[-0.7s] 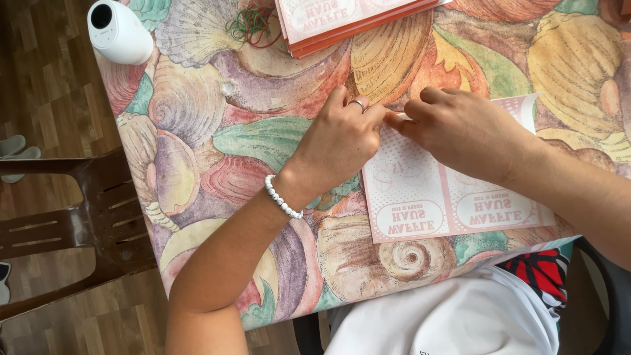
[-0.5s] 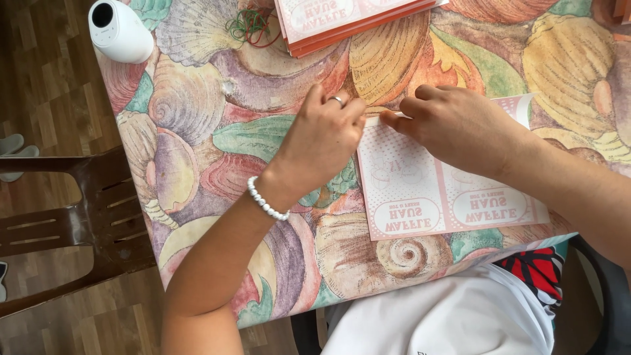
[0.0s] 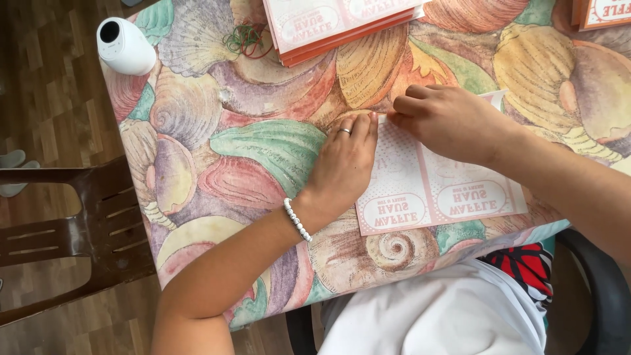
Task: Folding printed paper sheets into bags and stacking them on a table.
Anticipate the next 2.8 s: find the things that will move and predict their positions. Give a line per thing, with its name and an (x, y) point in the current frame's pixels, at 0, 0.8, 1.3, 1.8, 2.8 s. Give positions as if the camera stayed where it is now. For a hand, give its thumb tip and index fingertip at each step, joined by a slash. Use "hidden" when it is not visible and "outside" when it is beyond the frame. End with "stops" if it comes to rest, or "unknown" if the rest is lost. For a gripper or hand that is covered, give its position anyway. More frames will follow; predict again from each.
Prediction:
left hand: (363, 141)/(375, 114) (368, 143)/(382, 113) (373, 137)/(394, 112) (386, 139)/(397, 121) (403, 131)/(421, 112)
right hand: (407, 118)/(408, 122) (409, 117)/(414, 124) (425, 116)/(426, 124) (448, 116)/(423, 108) (472, 112)/(446, 107)

